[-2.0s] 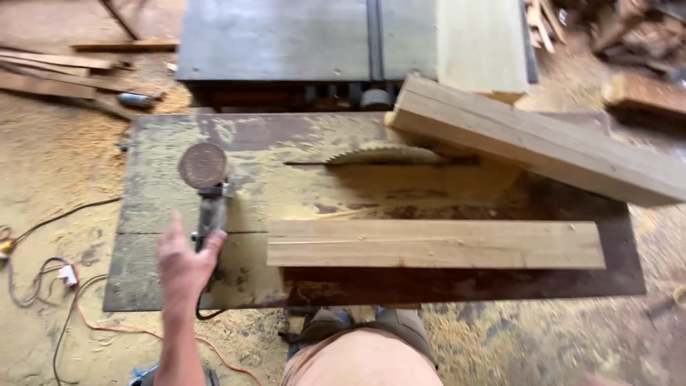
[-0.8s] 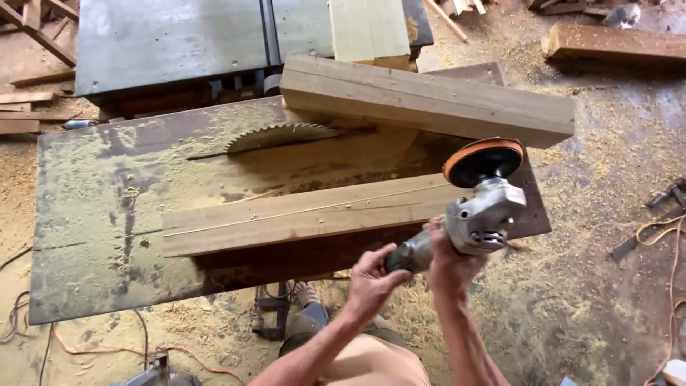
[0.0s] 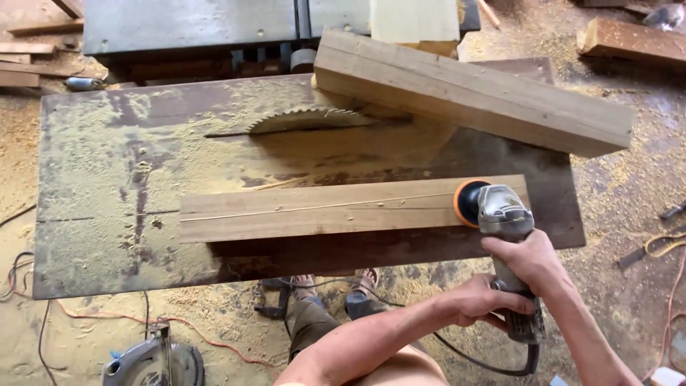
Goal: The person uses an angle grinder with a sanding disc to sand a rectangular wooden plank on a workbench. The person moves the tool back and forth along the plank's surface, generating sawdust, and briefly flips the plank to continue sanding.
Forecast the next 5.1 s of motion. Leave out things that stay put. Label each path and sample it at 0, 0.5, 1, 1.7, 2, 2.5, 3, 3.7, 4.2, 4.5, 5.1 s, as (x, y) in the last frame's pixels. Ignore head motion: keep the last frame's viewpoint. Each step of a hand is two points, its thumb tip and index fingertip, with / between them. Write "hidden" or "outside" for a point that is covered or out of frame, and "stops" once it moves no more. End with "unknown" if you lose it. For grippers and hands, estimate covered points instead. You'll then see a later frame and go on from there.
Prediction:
grey angle grinder with orange sanding disc: (509, 238) (325, 228) (268, 231) (528, 225) (539, 234) (366, 246) (469, 254) (545, 248) (554, 245) (500, 247) (352, 249)
left hand: (529, 307)/(529, 300) (371, 284)/(380, 267) (323, 273)/(330, 266) (573, 290)/(560, 280) (570, 297)/(562, 286) (408, 317)/(417, 305) (504, 327)/(501, 310) (587, 312)/(574, 303) (579, 309)/(563, 300) (529, 314)/(520, 303) (399, 311)/(401, 297)
right hand: (483, 245)/(492, 252) (293, 253)/(313, 240) (250, 250)/(277, 231) (498, 226)/(512, 224) (503, 233)/(520, 235) (347, 258)/(365, 248) (441, 254)/(461, 250) (519, 244)/(536, 249) (519, 242)/(536, 251) (471, 248)/(487, 250) (321, 259)/(351, 248)

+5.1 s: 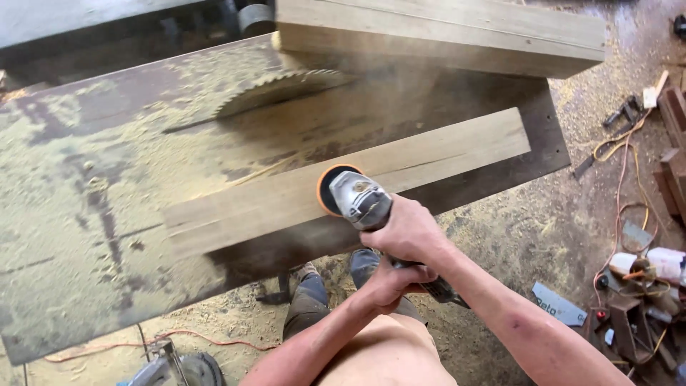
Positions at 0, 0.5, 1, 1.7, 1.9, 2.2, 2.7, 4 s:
grey angle grinder with orange sanding disc: (377, 220) (308, 233) (531, 187) (546, 177) (503, 181) (397, 214) (403, 202) (424, 193)
left hand: (439, 269)/(433, 254) (373, 283)/(375, 269) (238, 191)/(209, 182) (235, 192)/(210, 197) (238, 192)/(215, 201) (233, 187)/(219, 194) (219, 187)/(214, 189) (214, 190)/(210, 188)
right hand: (354, 238)/(376, 219) (303, 258)/(322, 239) (504, 193)/(509, 190) (522, 177)/(527, 179) (479, 192)/(482, 188) (369, 234)/(384, 219) (388, 221)/(396, 217) (394, 212)/(409, 198)

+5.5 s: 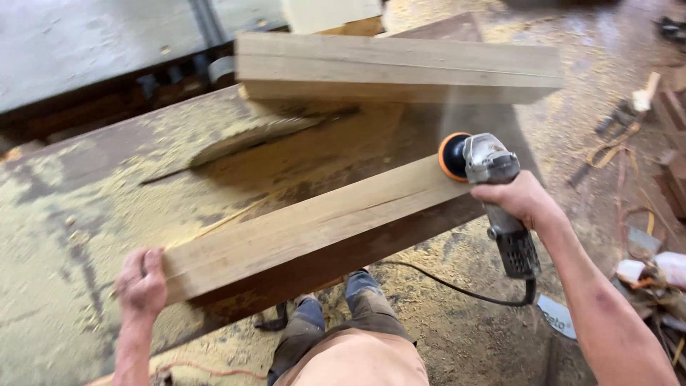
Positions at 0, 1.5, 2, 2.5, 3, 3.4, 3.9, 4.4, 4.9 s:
grey angle grinder with orange sanding disc: (498, 191) (394, 223) (361, 225) (268, 252) (216, 263) (183, 286) (303, 254) (450, 211) (489, 194)
left hand: (153, 250)/(161, 255) (444, 275)/(442, 255) (404, 270)/(413, 250) (312, 286)/(334, 262) (270, 287)/(293, 262) (245, 296)/(267, 269) (358, 280)/(371, 261) (488, 260)/(496, 257) (522, 246)/(526, 245)
right hand: (473, 195)/(480, 194) (364, 242)/(382, 227) (336, 247)/(351, 234) (237, 287)/(263, 260) (178, 309)/(208, 276) (160, 327)/(185, 291) (266, 289)/(294, 260) (423, 229)/(431, 222) (467, 208)/(475, 201)

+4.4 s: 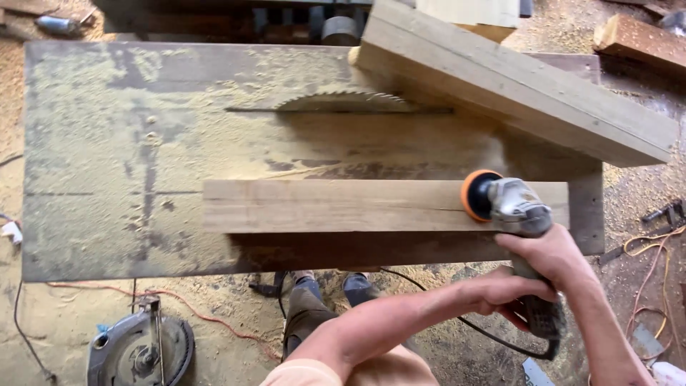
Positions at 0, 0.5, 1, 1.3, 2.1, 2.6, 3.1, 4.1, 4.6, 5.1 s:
grey angle grinder with orange sanding disc: (527, 236) (568, 234) (401, 209) (327, 203) (278, 211) (452, 221) (397, 239) (306, 244) (295, 245) (275, 250)
left hand: (553, 297)/(555, 297) (592, 296)/(588, 297) (446, 261)/(451, 253) (376, 244)/(387, 238) (339, 239)/(354, 225) (479, 281)/(484, 274) (428, 301)/(437, 286) (354, 298)/(369, 283) (337, 300)/(354, 288) (338, 297)/(350, 287)
right hand: (498, 243)/(504, 241) (539, 240)/(548, 237) (368, 229)/(394, 216) (293, 225)/(322, 208) (249, 234)/(280, 210) (423, 227)/(437, 222) (367, 252)/(384, 243) (267, 265)/(301, 247) (257, 267)/(289, 248) (247, 274)/(286, 249)

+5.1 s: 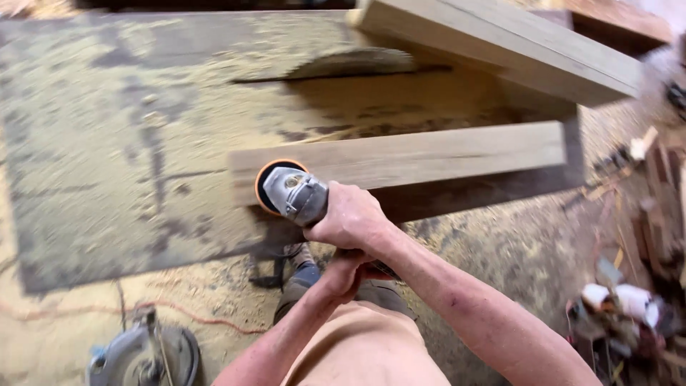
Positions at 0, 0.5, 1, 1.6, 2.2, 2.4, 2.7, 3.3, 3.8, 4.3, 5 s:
grey angle grinder with orange sanding disc: (314, 212) (479, 201) (578, 192) (556, 185) (447, 200) (405, 199) (330, 198) (362, 177) (503, 166) (603, 177) (522, 184)
left hand: (381, 248)/(386, 241) (520, 253)/(511, 248) (616, 236)/(590, 238) (596, 228)/(579, 228) (494, 248)/(483, 232) (455, 242)/(449, 228) (387, 225)/(390, 213) (416, 212)/(420, 209) (546, 210)/(534, 212) (638, 216)/(611, 226) (557, 230)/(550, 234)
right hand: (300, 233)/(327, 209) (463, 207)/(476, 200) (557, 193)/(565, 195) (533, 192)/(540, 190) (422, 213)/(441, 201) (377, 216)/(398, 201) (299, 221)/(322, 199) (335, 193)/(357, 176) (480, 170)/(492, 169) (573, 177)/(584, 182) (499, 194)/(505, 194)

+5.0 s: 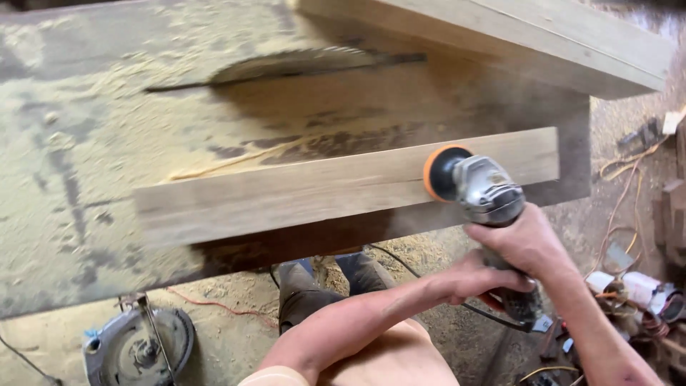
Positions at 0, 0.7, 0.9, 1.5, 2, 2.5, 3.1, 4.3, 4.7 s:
grey angle grinder with orange sanding disc: (497, 219) (237, 241) (196, 253) (475, 215) (327, 203) (194, 220) (454, 198) (554, 355) (500, 289)
long pale wooden plank: (354, 184) (354, 184) (354, 184) (354, 184) (354, 184) (354, 184) (354, 184) (349, 208) (341, 179)
left hand: (529, 285)/(526, 277) (314, 272)/(328, 245) (285, 280)/(307, 255) (491, 287)/(494, 280) (373, 261)/(386, 239) (271, 249)/(288, 229) (500, 259)/(491, 247) (380, 225)/(389, 165) (386, 261)/(397, 233)
right hand: (468, 231)/(477, 228) (168, 298)/(207, 261) (140, 304)/(182, 263) (446, 218)/(460, 212) (284, 229)/(313, 205) (158, 261)/(197, 222) (418, 213)/(441, 201) (530, 349)/(536, 333) (459, 294)/(478, 281)

